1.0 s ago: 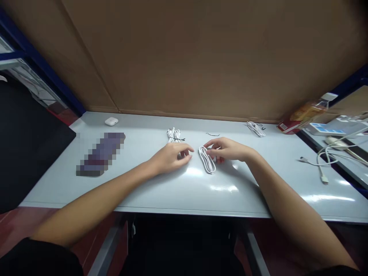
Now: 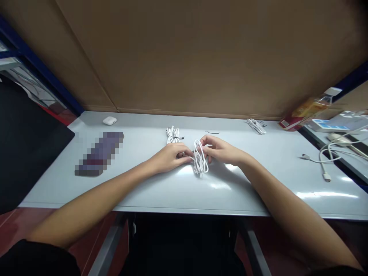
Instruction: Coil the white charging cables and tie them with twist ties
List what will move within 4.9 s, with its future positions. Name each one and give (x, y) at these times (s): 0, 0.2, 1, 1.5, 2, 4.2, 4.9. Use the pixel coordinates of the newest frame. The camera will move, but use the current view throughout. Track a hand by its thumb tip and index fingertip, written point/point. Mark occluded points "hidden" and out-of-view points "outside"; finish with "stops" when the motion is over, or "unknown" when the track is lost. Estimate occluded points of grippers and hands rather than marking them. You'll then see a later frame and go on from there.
white charging cable: (200, 157) (201, 151) (196, 152) (192, 144) (197, 147) (179, 145) (188, 165)
left hand: (192, 159)/(193, 159) (193, 156)/(195, 157) (191, 151)/(195, 147) (190, 147)/(191, 133) (188, 156)/(191, 144) (130, 150)/(121, 144) (174, 183)/(194, 166)
right hand: (198, 149)/(201, 150) (200, 142)/(201, 153) (202, 153)/(199, 144) (201, 149)/(199, 142) (208, 136)/(206, 144) (243, 136)/(257, 140) (194, 163)/(192, 151)

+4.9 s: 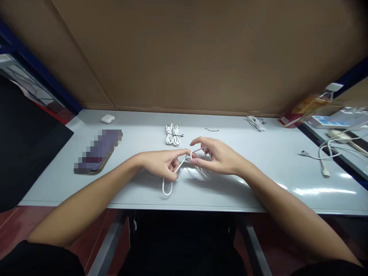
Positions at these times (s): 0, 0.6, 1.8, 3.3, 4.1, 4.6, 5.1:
white charging cable: (187, 163) (191, 159) (209, 139) (191, 148) (196, 157) stops
left hand: (173, 180)/(193, 163) (192, 160)/(191, 151) (184, 159)/(185, 161) (165, 123)/(160, 134) (188, 140)/(186, 149) (190, 142)/(189, 149) (187, 134)/(188, 146)
right hand: (193, 161)/(191, 148) (189, 153)/(191, 149) (226, 116)/(229, 115) (221, 133)/(225, 140) (212, 156)/(211, 151) (213, 157)/(210, 154) (211, 148)/(212, 150)

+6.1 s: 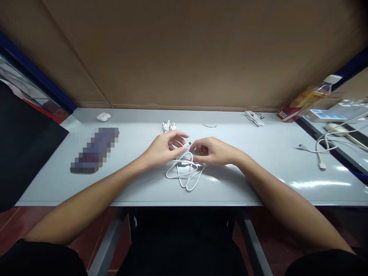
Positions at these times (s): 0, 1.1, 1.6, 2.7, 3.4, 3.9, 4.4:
white charging cable: (186, 169) (187, 162) (183, 161) (177, 168) (183, 158) (188, 151) (188, 148)
left hand: (188, 149)/(189, 139) (192, 151)/(192, 147) (189, 148)/(185, 145) (193, 150)/(181, 146) (187, 149)/(186, 153) (157, 106)/(159, 107) (127, 96)/(137, 98)
right hand: (193, 160)/(192, 156) (195, 166)/(197, 161) (199, 148)/(195, 151) (188, 153)/(193, 148) (196, 154)/(199, 153) (211, 126)/(214, 124) (229, 127)/(228, 128)

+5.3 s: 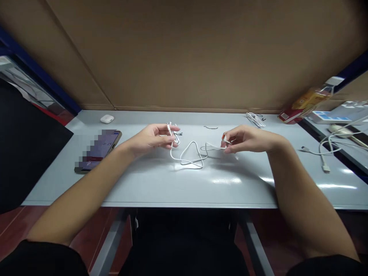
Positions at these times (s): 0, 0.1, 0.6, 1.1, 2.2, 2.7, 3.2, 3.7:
left hand: (176, 138)/(179, 131) (179, 141)/(182, 134) (182, 151)/(189, 149) (180, 156)/(186, 164) (198, 165)/(195, 153) (189, 162)/(198, 149) (187, 157)/(197, 149) (190, 161)/(192, 145)
right hand: (225, 154)/(228, 153) (224, 157)/(223, 156) (216, 151)/(213, 154) (207, 164)/(200, 163) (191, 154)/(193, 152) (191, 149)/(193, 146) (190, 157)/(196, 153) (194, 154)/(191, 149)

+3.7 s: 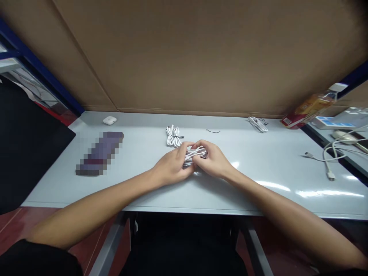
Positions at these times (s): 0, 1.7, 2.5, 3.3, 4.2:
white charging cable: (195, 155) (190, 147) (189, 143) (193, 146) (191, 140)
black twist tie: (213, 131) (213, 132) hidden hidden (191, 140)
left hand: (192, 164)/(194, 148) (190, 150)/(181, 157) (187, 141)/(181, 155) (191, 145)/(188, 144) (193, 146)/(188, 140)
right hand: (196, 158)/(193, 153) (215, 131)/(217, 136) (187, 150)/(191, 149) (190, 152)/(192, 153) (192, 145)/(191, 153)

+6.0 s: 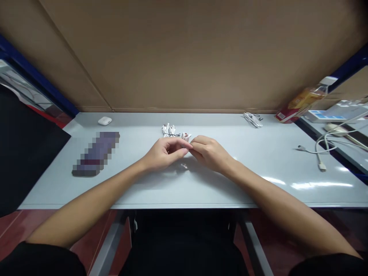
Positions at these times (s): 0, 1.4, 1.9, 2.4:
white charging cable: (183, 139) (190, 144) (182, 139) (183, 135)
black twist tie: hidden (189, 144) (182, 138) (183, 135)
right hand: (190, 148)/(189, 155) (193, 152)/(188, 147) (183, 145)/(185, 147) (185, 144)/(182, 139)

